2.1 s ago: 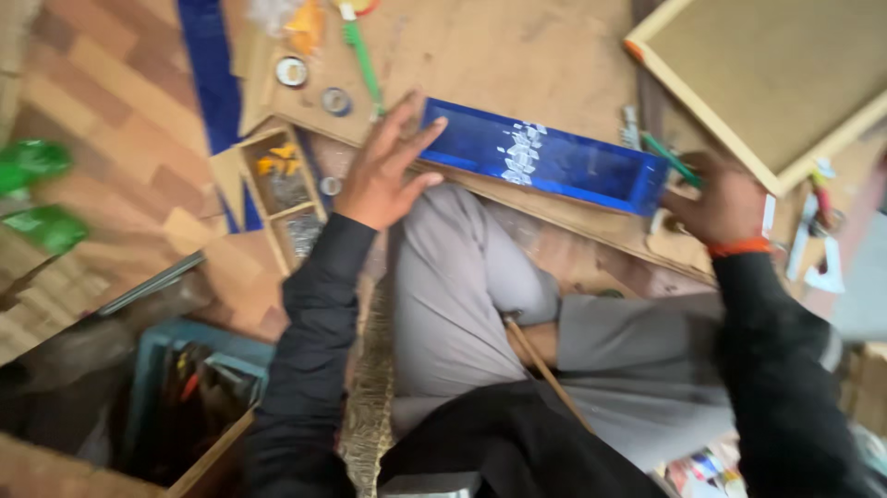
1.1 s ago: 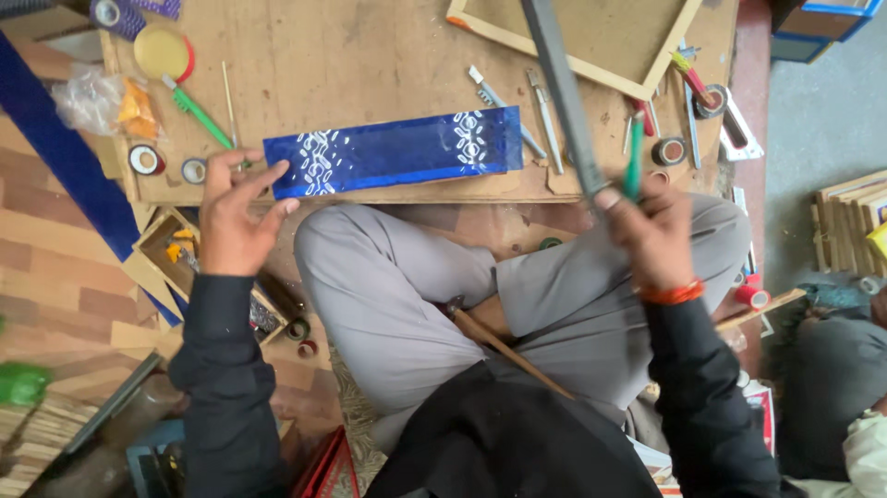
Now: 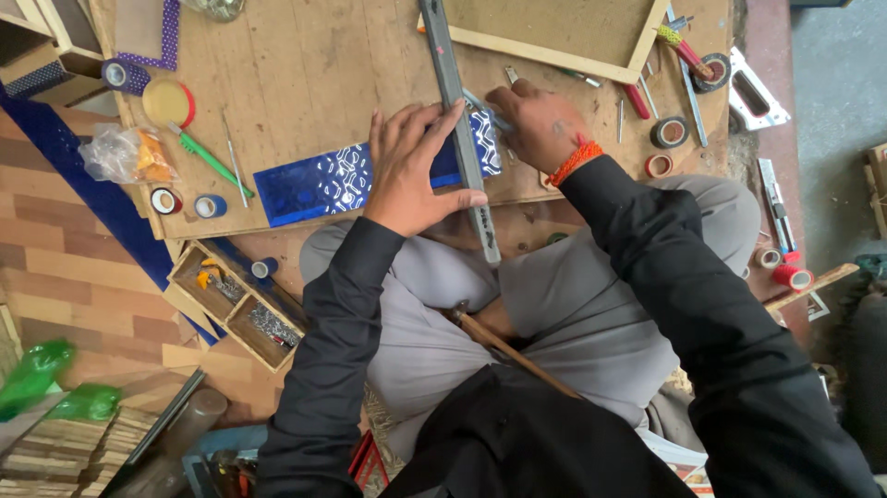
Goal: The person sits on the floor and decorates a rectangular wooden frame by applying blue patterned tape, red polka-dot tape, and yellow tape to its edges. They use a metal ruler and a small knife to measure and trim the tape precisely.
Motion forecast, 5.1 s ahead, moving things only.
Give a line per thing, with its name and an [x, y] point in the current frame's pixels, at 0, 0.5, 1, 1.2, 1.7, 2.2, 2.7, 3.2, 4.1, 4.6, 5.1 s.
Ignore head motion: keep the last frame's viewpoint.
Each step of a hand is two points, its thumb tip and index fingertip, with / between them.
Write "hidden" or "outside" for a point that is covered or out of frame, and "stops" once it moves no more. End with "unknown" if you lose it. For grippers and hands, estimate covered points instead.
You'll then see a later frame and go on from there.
blue patterned sheet: [371, 172] [365, 173] [367, 179] [367, 178] [367, 179] [370, 175] [372, 175] [351, 170] [345, 165] [349, 177] [366, 184]
long metal ruler: [456, 111] [462, 118] [461, 127] [461, 126] [464, 131] [467, 125] [459, 86] stops
small silver knife: [485, 111] [578, 154] [514, 218] [503, 198] [491, 149] [534, 219] [557, 141] [512, 123] stops
left hand: [487, 207]/[459, 105] [490, 213]/[462, 102] [490, 214]/[463, 109] [495, 214]/[464, 108] [491, 214]/[465, 107] [492, 211]/[465, 104] [473, 189]/[469, 137] [472, 171]/[461, 141] [470, 155]/[455, 142] [472, 169]/[455, 149] [477, 209]/[464, 165]
right hand: [500, 133]/[488, 99] [560, 176]/[569, 149] [505, 211]/[505, 189] [498, 191]/[498, 170] [476, 139]/[481, 131] [509, 217]/[518, 199] [557, 147]/[543, 134] [494, 180]/[484, 152] [493, 150]/[484, 136] [551, 104]/[554, 83] outside

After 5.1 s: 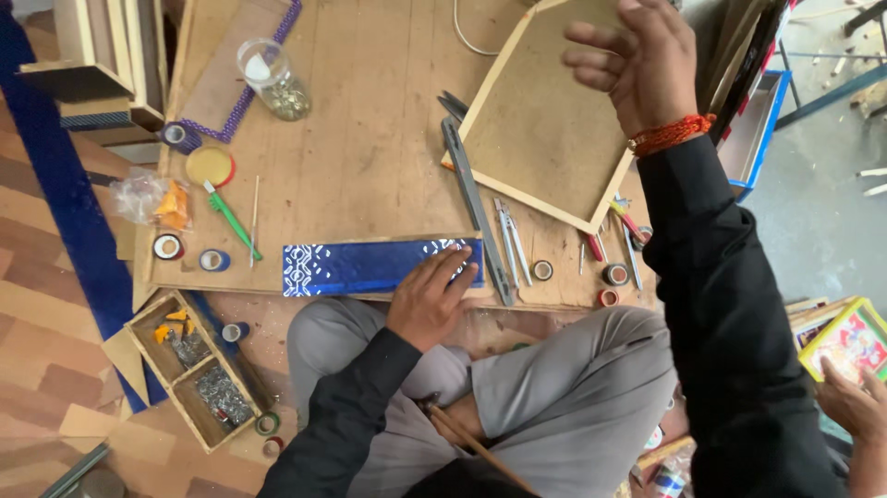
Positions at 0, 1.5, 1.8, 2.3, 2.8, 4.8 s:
blue patterned sheet: [383, 266] [470, 254] [418, 255] [390, 264] [394, 252] hidden
left hand: [474, 303]/[471, 265] [384, 265]/[366, 238] [328, 263]/[298, 231] [304, 283]/[286, 253] [306, 279]/[293, 256] unknown
right hand: [628, 21]/[616, 2] [554, 228]/[560, 211] [508, 234]/[518, 216] [478, 289]/[484, 261] [486, 288]/[488, 274] [692, 422]/[712, 417]

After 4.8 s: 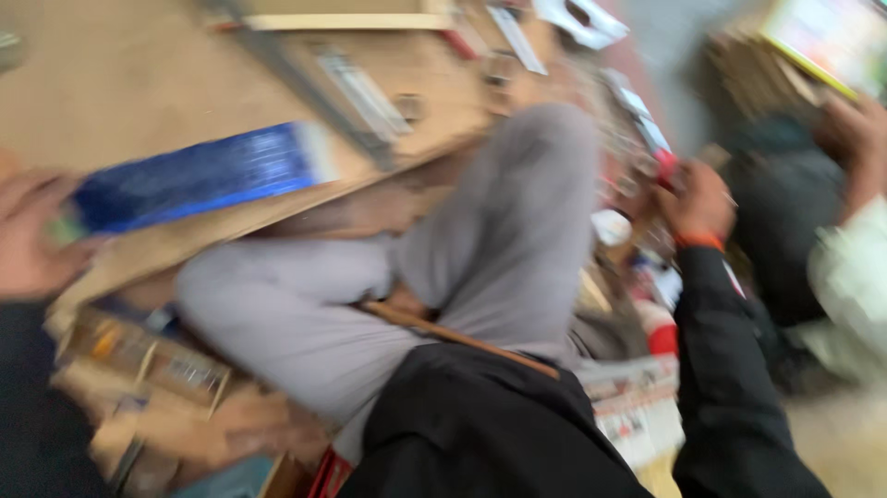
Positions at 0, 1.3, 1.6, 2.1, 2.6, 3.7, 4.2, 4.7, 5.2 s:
blue patterned sheet: hidden [184, 182] [184, 182] [184, 182] [184, 182] [184, 182] [184, 182] [202, 179] [197, 178]
red polka-dot tape roll: [671, 172] [315, 276] [269, 284] [312, 197] [305, 197] [314, 189] [329, 186] [328, 186] [270, 205]
right hand: [660, 189]/[680, 175] [371, 276]/[396, 235] [330, 293]/[327, 257] [335, 191]/[356, 183] [328, 190]/[354, 186] [335, 181]/[351, 183] [352, 176]/[380, 182] [354, 173]/[378, 180] [324, 182]/[299, 147]

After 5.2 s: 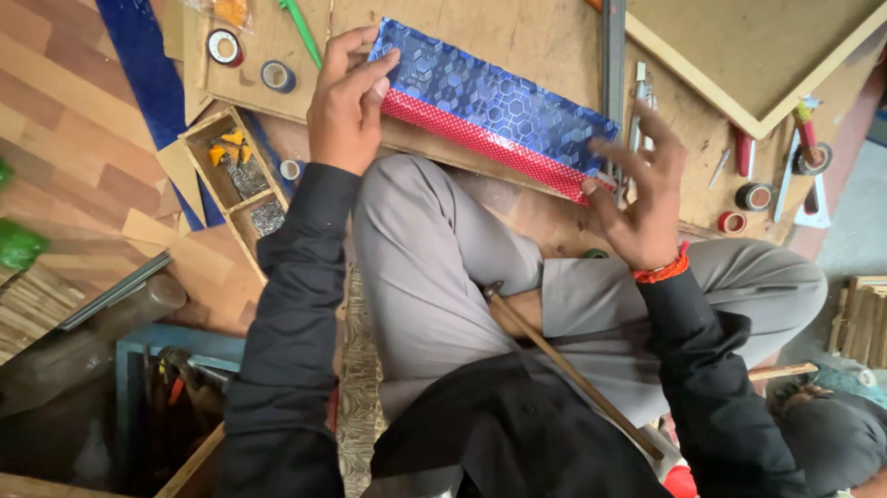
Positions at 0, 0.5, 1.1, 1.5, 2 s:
blue patterned sheet: [496, 104] [492, 99] [490, 100] [488, 100] [450, 82]
narrow rectangular wooden frame: [492, 113] [487, 109] [483, 112] [479, 113] [433, 102]
left hand: [387, 83]/[396, 50] [399, 105]/[394, 54] [403, 102]/[390, 56] [398, 96]/[382, 65] [379, 85]/[387, 53]
right hand: [588, 185]/[603, 146] [579, 185]/[595, 150] [568, 180]/[594, 156] [574, 184]/[578, 153] [502, 148]/[501, 122]

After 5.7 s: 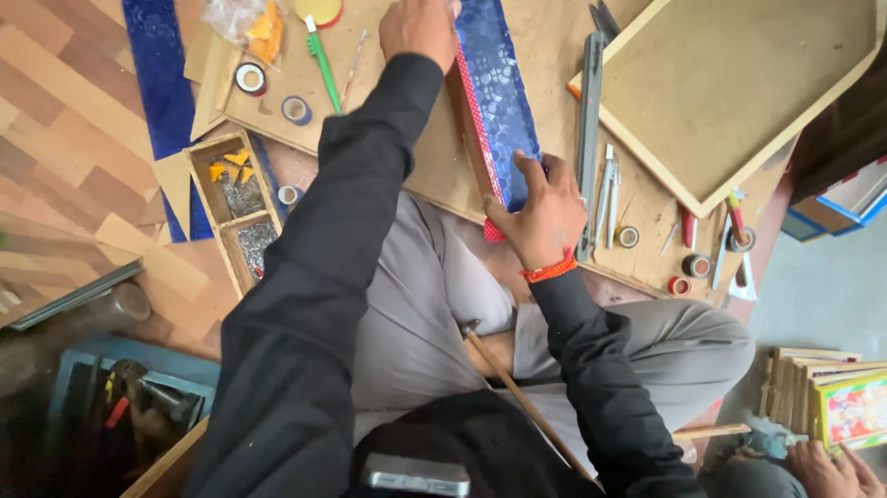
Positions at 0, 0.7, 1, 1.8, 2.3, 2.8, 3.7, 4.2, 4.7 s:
blue patterned sheet: [496, 90] [495, 82] [520, 80] [534, 114] [532, 123] [532, 130] [532, 132] [533, 132] [526, 133]
narrow rectangular wooden frame: [474, 104] [474, 88] [506, 84] [528, 116] [527, 125] [527, 133] [528, 134] [527, 134] [515, 135]
red polka-dot tape roll: [495, 230] [495, 230] [495, 230] [495, 230] [543, 233] [567, 214] [561, 213] [552, 214] [546, 217]
left hand: outside/[449, 1] [500, 154]/[479, 161] [492, 142]/[470, 143] [494, 176]/[516, 169] [496, 173]/[513, 170] [496, 213]/[507, 180] [509, 199]/[499, 175] [514, 184]/[514, 153] [508, 201]/[512, 153]
right hand: [492, 198]/[519, 156] [497, 186]/[524, 150] [519, 179]/[526, 149] [505, 242]/[524, 217] [513, 244]/[534, 238] [537, 208]/[553, 219] [543, 205]/[545, 216] [550, 205]/[545, 214] [521, 203]/[535, 156]

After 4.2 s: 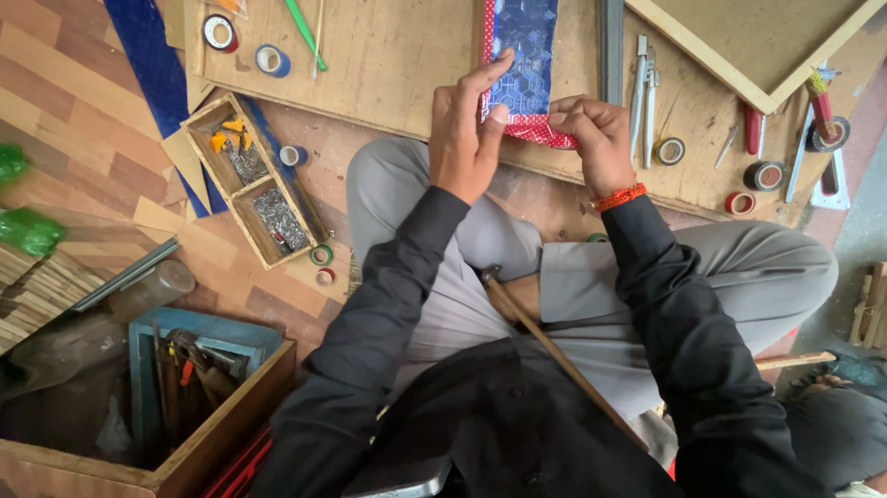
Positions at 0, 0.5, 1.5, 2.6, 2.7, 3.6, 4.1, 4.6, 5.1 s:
blue patterned sheet: [524, 30] [518, 34] [525, 25] [487, 49] stops
narrow rectangular wooden frame: [517, 35] [504, 39] [491, 32] [486, 71] [487, 70] [491, 70] [485, 65] [486, 60] [488, 57]
red polka-dot tape roll: [565, 133] [547, 137] [547, 137] [547, 137] [547, 137] [379, 120] [642, 126] [639, 111] [643, 104]
left hand: [508, 102]/[504, 63] [508, 125]/[501, 63] [467, 131]/[500, 61] [368, 42]/[363, 9] [369, 41]/[370, 15] [365, 48]/[366, 24] [359, 55]/[363, 29] [358, 55]/[361, 28] [352, 52]/[361, 35]
right hand: [566, 122]/[562, 134] [524, 124]/[531, 61] [508, 93]/[539, 42] [410, 113]/[414, 80] [374, 143]/[378, 92] [401, 159]/[394, 128] [609, 120]/[627, 112] [612, 103]/[615, 107] [611, 98]/[619, 105]

